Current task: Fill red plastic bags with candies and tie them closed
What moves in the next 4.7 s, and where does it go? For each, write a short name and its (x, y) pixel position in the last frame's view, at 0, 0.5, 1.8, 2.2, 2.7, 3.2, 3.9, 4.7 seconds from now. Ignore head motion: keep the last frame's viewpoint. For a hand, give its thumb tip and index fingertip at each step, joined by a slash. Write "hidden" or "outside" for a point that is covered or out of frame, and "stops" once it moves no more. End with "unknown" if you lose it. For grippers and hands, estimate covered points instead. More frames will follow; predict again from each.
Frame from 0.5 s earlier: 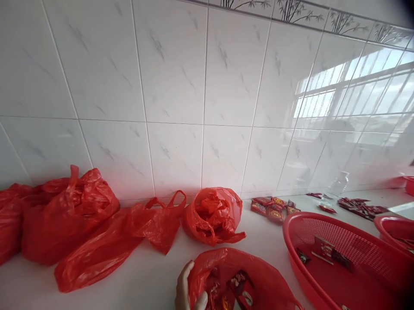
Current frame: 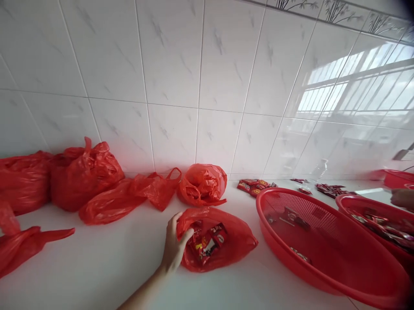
red plastic bag of candies: (215, 239) (214, 236) (207, 228) (206, 222) (200, 222) (203, 217) (195, 224) (203, 213)
left hand: (189, 227)/(181, 214) (188, 236)/(182, 216) (224, 193)/(222, 178) (219, 179)/(220, 180) (207, 164)/(204, 177) (201, 163)/(195, 175) (170, 210)/(167, 185) (188, 189)/(180, 197)

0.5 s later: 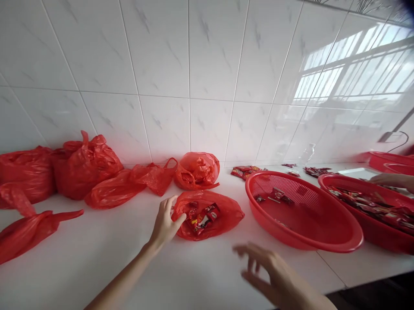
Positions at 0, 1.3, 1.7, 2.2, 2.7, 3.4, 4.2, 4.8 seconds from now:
red plastic bag of candies: (207, 215) (196, 203) (196, 199) (190, 198) (194, 195) (188, 203) (195, 194) (198, 209)
left hand: (184, 215)/(178, 200) (210, 173)/(210, 162) (206, 162)/(208, 163) (195, 149)/(193, 161) (189, 149)/(185, 159) (166, 192)/(163, 172) (181, 173)/(174, 181) (199, 183)/(198, 186)
right hand: (249, 285)/(240, 264) (210, 162)/(206, 158) (205, 176)/(209, 154) (197, 181)/(195, 183) (202, 179)/(203, 177) (207, 172)/(202, 178) (214, 169)/(208, 175) (198, 189)/(209, 193)

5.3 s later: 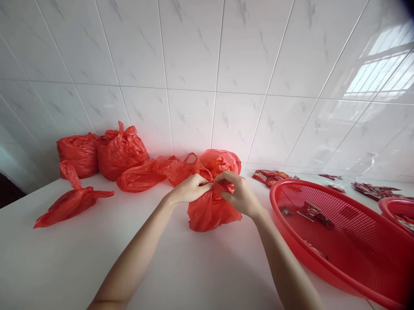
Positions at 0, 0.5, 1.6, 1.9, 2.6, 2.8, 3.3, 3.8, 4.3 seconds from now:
red plastic bag of candies: (212, 208) (208, 210) (209, 217) (208, 213) (209, 220) (210, 222) (212, 227) (215, 219) (216, 216)
left hand: (215, 185)/(201, 194) (219, 179)/(220, 188) (222, 189)/(224, 187) (212, 172)/(210, 180) (208, 184)/(211, 175) (205, 191)/(219, 182) (212, 209)/(222, 195) (224, 187)/(225, 182) (222, 179)/(217, 169)
right hand: (224, 191)/(215, 186) (222, 188)/(216, 174) (222, 181)/(221, 166) (221, 174)/(218, 185) (217, 176)/(216, 186) (217, 176)/(219, 189) (217, 178)/(224, 191) (220, 177)/(223, 188) (220, 191)/(235, 193)

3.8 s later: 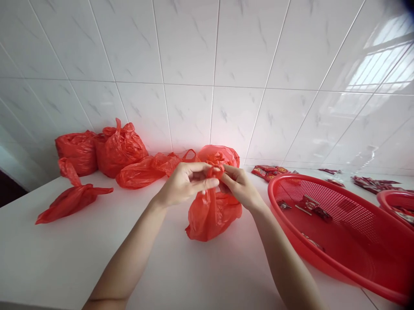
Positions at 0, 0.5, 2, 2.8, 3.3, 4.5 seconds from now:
red plastic bag of candies: (212, 213) (213, 210) (211, 202) (212, 196) (231, 202) (222, 204)
left hand: (220, 182)/(222, 177) (219, 174)/(214, 164) (193, 169)/(196, 168) (213, 169)/(212, 167) (231, 189)/(234, 184) (226, 181)/(224, 192)
right hand: (216, 171)/(220, 183) (217, 186)/(232, 187) (227, 193)/(227, 198) (223, 173)/(228, 172) (225, 169)/(234, 170) (226, 170)/(230, 165)

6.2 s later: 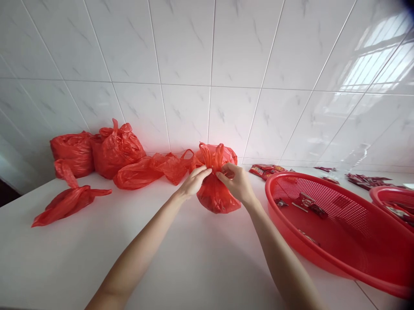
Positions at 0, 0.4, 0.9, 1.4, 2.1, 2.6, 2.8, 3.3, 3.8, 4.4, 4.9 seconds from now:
red plastic bag of candies: (217, 189) (216, 190) (214, 190) (215, 188) (219, 200) (207, 191) (209, 196) (207, 198) (209, 197) (207, 202) (210, 205)
left hand: (213, 169)/(217, 172) (210, 164)/(212, 168) (210, 164)/(211, 169) (214, 166)/(215, 171) (216, 168)/(212, 178) (211, 164)/(205, 175) (213, 167)/(211, 173) (212, 166)/(205, 177) (216, 175)/(211, 179) (215, 175)/(211, 179) (210, 164)/(201, 175)
right hand: (218, 172)/(220, 176) (219, 177)/(213, 175) (218, 178)/(209, 176) (218, 173)/(216, 175) (213, 173)/(219, 179) (210, 177)/(214, 181) (213, 174)/(215, 179) (208, 183)/(218, 189) (212, 179)/(217, 187) (212, 182)/(212, 192) (206, 191)/(220, 196)

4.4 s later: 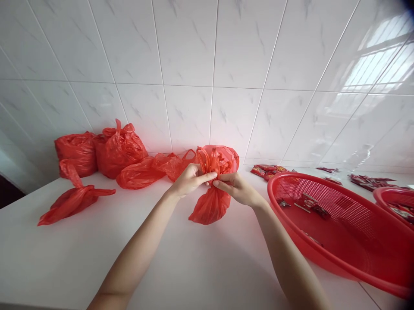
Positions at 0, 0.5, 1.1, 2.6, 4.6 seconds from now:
red plastic bag of candies: (210, 201) (213, 205) (208, 206) (202, 210) (25, 232)
left hand: (218, 175)/(214, 179) (213, 164)/(204, 175) (211, 159)/(207, 173) (187, 147)/(194, 160) (122, 143)/(118, 132)
right hand: (215, 182)/(215, 192) (209, 191)/(222, 196) (205, 199)/(208, 194) (204, 191)/(211, 197) (223, 237)/(216, 234)

